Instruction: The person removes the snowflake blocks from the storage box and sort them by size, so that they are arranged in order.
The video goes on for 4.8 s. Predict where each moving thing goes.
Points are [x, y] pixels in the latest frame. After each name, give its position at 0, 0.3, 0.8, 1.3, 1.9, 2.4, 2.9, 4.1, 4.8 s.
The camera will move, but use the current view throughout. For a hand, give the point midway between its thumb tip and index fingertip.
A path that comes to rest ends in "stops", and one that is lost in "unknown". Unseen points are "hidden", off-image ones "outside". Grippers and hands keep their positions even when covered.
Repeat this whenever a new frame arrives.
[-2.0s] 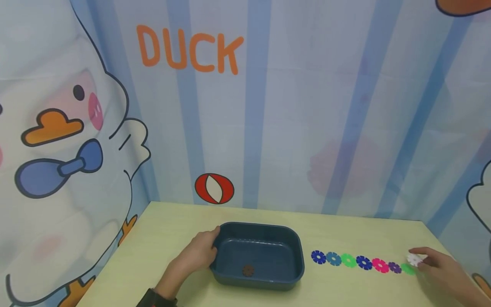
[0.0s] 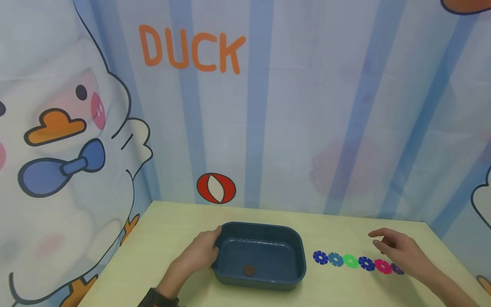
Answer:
right hand: [360, 232] [342, 231] [312, 234] [287, 236] [270, 238] [257, 246] [247, 254] [254, 253] [269, 242]

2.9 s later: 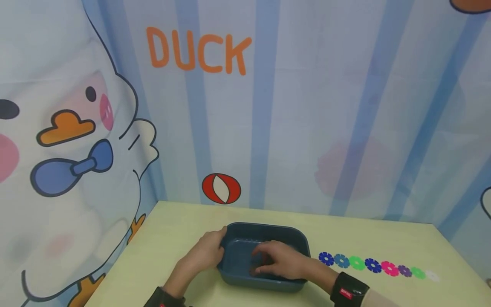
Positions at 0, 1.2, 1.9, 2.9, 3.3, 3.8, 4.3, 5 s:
brown snowflake block: [255, 271] hidden hidden [310, 243] [327, 245] [353, 246] [375, 251] [402, 255]
right hand: [252, 255] [259, 254] [274, 243] [301, 236] [318, 238] [340, 239] [362, 243] [387, 245]

